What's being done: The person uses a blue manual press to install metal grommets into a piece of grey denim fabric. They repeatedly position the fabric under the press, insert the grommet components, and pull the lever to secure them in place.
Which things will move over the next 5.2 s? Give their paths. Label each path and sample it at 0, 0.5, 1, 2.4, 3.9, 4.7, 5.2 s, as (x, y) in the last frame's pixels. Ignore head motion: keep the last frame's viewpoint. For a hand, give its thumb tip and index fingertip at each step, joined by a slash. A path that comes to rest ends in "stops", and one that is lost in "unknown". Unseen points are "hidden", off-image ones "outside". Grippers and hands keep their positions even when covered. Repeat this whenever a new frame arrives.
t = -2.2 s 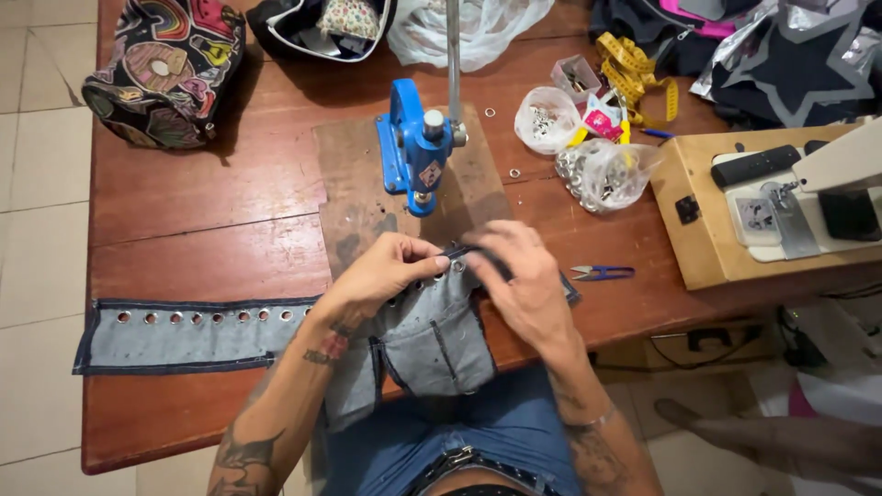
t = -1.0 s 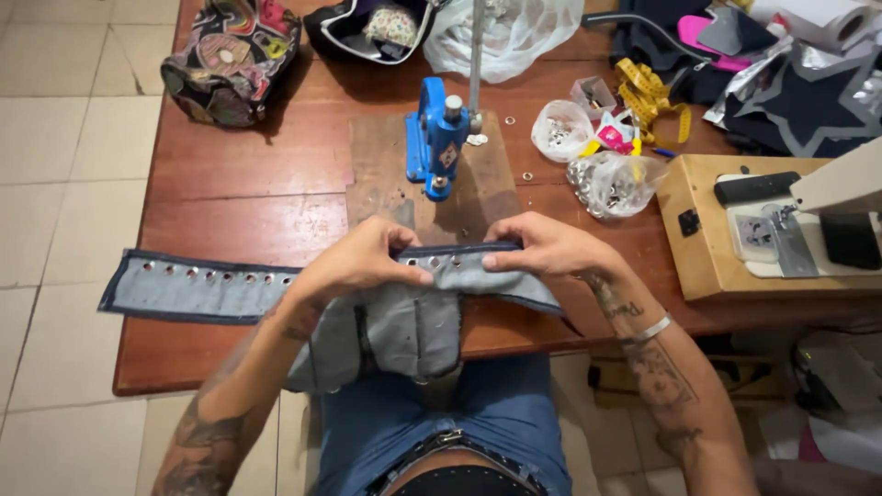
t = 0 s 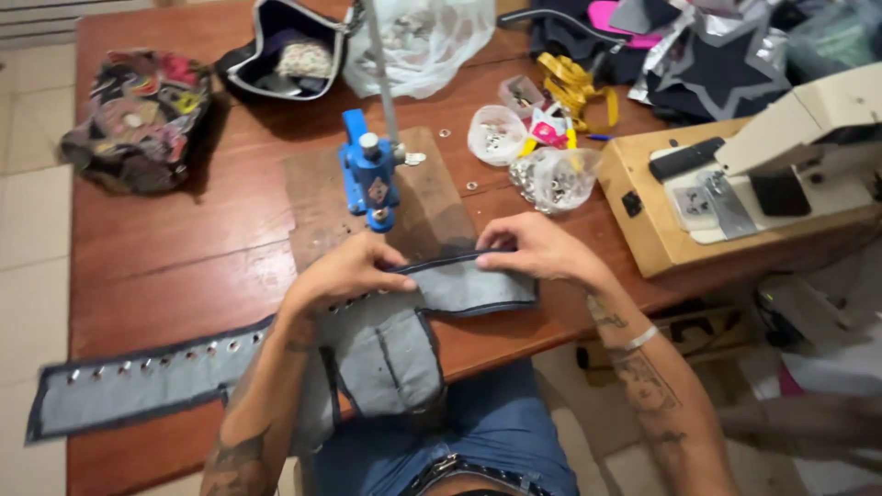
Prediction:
grey denim belt piece with pockets: (351, 328) (337, 335) stops
purple thread snips: (569, 276) (570, 283) (498, 282) (438, 288) (446, 286) (438, 286) (449, 291)
left hand: (410, 289)/(408, 284) (408, 269)/(411, 278) (414, 287)/(412, 285) (414, 280)/(420, 284) stops
right hand: (478, 264)/(476, 249) (558, 289)/(558, 272) (487, 287)/(484, 268) (430, 296)/(451, 298) (440, 294)/(463, 295) (434, 294)/(454, 300) (442, 296)/(458, 291)

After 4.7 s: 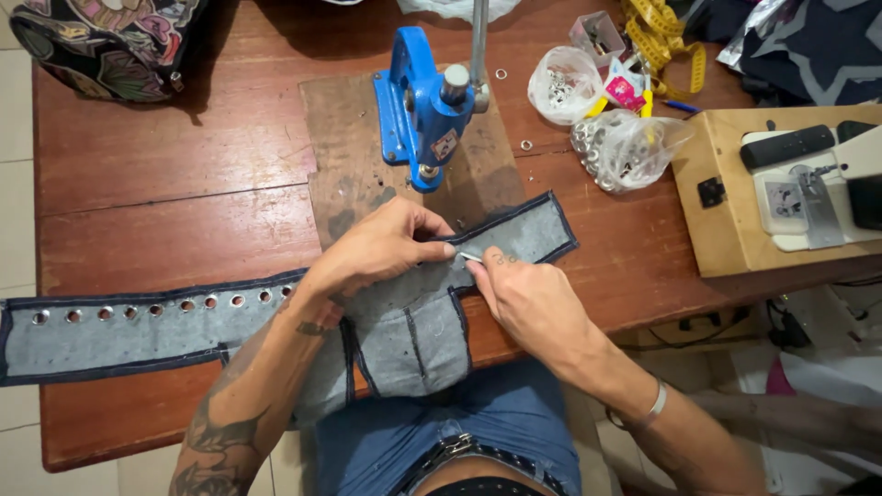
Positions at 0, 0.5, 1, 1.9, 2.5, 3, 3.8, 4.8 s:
right hand: (473, 269)/(494, 279) (481, 273)/(498, 267) (478, 269)/(500, 267) (476, 267)/(493, 259) (475, 260)/(485, 252) (483, 266)/(492, 248) (477, 255)/(483, 244) (484, 259)/(495, 249)

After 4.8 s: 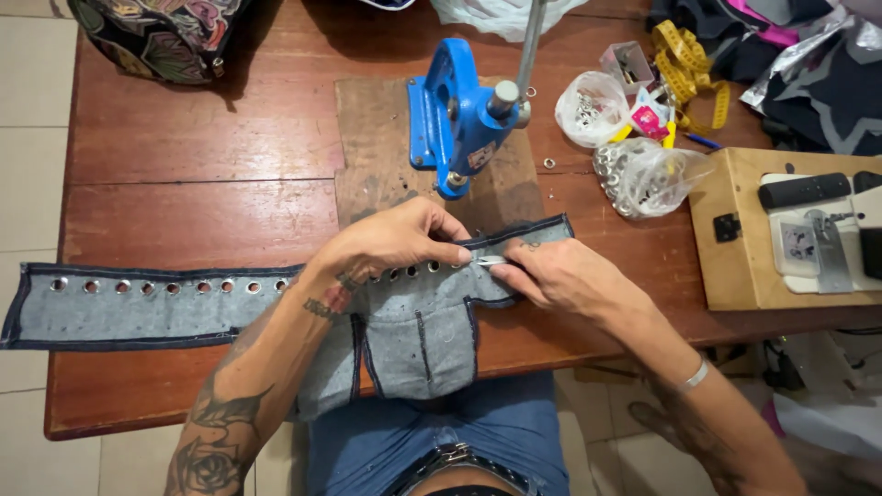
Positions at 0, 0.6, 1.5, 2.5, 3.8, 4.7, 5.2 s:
purple thread snips: (499, 260) (499, 262) (503, 263) (513, 259) (546, 250) (651, 252) (651, 252)
left hand: (470, 263)/(473, 265) (472, 264)/(471, 267) (471, 265)/(472, 265) (467, 263)/(469, 264) (473, 260)/(470, 262) (469, 288)/(466, 262) (471, 243)/(465, 248)
right hand: (500, 271)/(512, 262) (497, 270)/(509, 269) (497, 274)/(514, 269) (506, 270)/(517, 263) (525, 257)/(536, 251) (576, 263)/(592, 233) (494, 291)/(482, 279)

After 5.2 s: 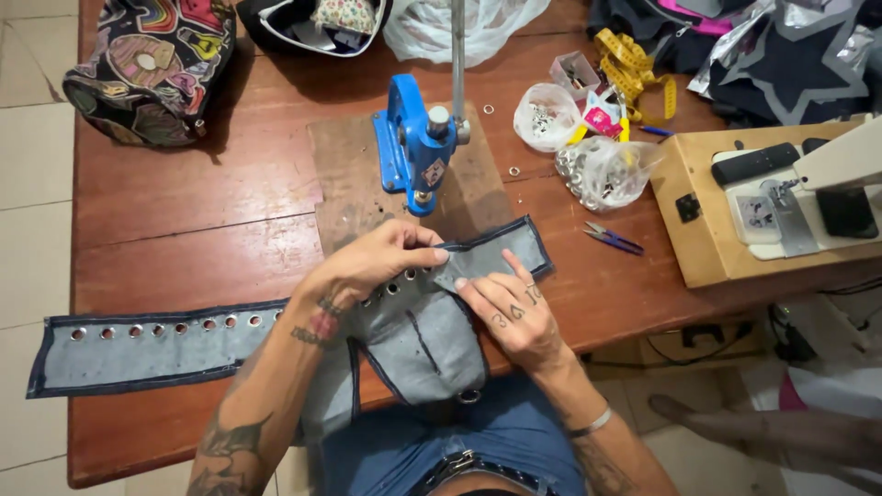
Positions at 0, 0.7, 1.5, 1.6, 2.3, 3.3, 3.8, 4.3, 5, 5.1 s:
grey denim belt piece with pockets: (365, 324) (373, 330) (373, 335) (370, 333) (369, 332) (363, 330) (362, 330) (339, 312) (333, 284) (334, 284)
left hand: (447, 255)/(442, 260) (450, 258)/(449, 270) (461, 292)/(460, 285) (461, 294)/(461, 286) (464, 289)/(462, 284) (461, 284)/(455, 279) (457, 284)/(454, 283) (412, 253)/(407, 249) (404, 194)/(400, 196) (402, 195)/(398, 196)
right hand: (468, 296)/(456, 286) (469, 288)/(466, 281) (599, 185)/(597, 182) (606, 177)/(603, 175) (607, 189)/(612, 185) (422, 201)/(436, 182) (448, 236)/(450, 208) (437, 239)/(439, 243) (416, 184)/(416, 190) (414, 185)/(415, 190)

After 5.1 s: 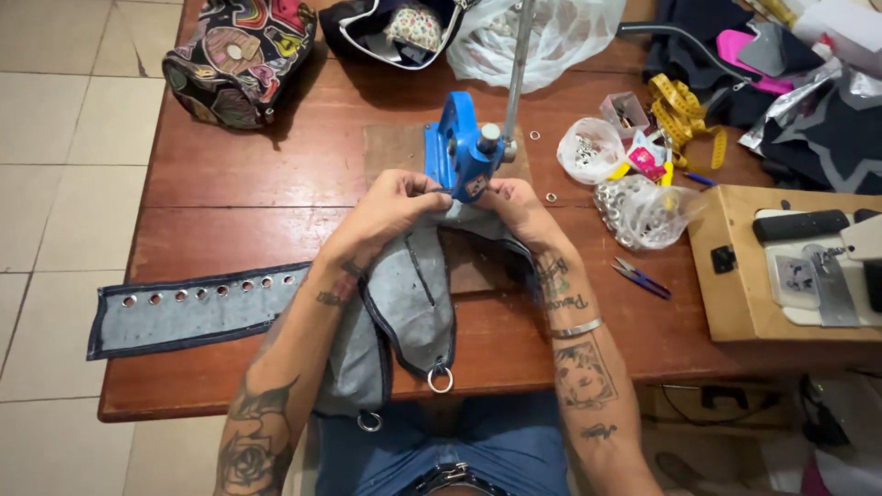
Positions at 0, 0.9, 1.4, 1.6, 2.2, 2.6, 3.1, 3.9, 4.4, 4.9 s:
left hand: (450, 202)/(446, 203) (451, 205)/(448, 201) (462, 213)/(467, 181) (468, 218)/(471, 193) (465, 229)/(467, 197) stops
right hand: (463, 194)/(464, 200) (463, 196)/(468, 202) (466, 198)/(467, 199) (467, 198)/(467, 199) (473, 201)/(475, 192) (515, 162)/(529, 148) (526, 164)/(530, 159) (477, 205)/(484, 197) (465, 213)/(473, 199) (461, 218)/(469, 197)

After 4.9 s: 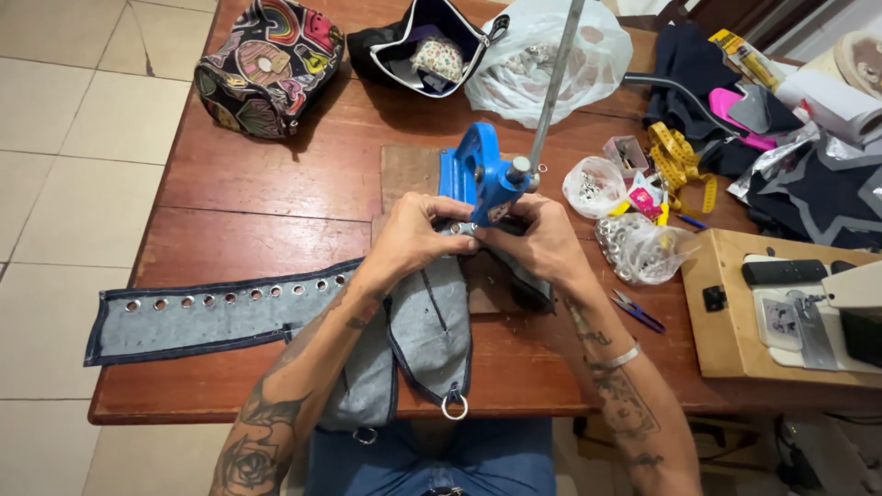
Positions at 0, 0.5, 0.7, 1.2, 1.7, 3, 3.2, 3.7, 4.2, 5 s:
grey denim belt piece with pockets: (390, 298) (388, 290) (382, 290) (380, 313) (377, 310) (385, 287) (386, 289) (378, 308) (391, 300) (379, 299)
metal lever of the blue press: (561, 66) (561, 66) (561, 66) (641, 169) (572, 262) (543, 289) (539, 284) (541, 263) (556, 56) (546, 60)
left hand: (475, 249)/(478, 220) (470, 168)/(470, 144) unknown
right hand: (470, 240)/(478, 221) (471, 238)/(483, 223) (474, 227)/(491, 228) (469, 228)/(481, 212) (468, 241)/(490, 182) (499, 224)/(445, 236) (502, 227)/(449, 241) (487, 234)/(453, 214) (495, 226)/(486, 201) (494, 231)/(489, 234)

